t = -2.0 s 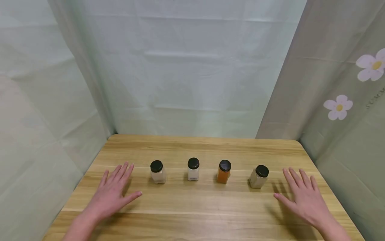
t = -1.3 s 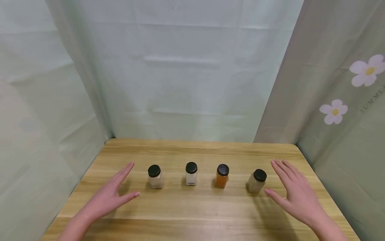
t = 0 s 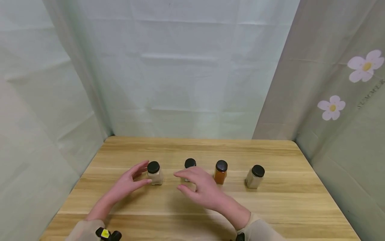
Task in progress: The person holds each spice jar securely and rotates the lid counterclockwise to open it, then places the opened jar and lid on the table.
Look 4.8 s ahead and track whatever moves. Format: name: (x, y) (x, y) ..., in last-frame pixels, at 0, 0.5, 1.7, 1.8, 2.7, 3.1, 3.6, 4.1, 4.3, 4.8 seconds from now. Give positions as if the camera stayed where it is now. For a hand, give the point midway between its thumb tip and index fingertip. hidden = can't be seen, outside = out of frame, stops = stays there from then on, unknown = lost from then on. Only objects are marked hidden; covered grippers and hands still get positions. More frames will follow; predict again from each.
right hand: (169, 182) (151, 170) (145, 167) stops

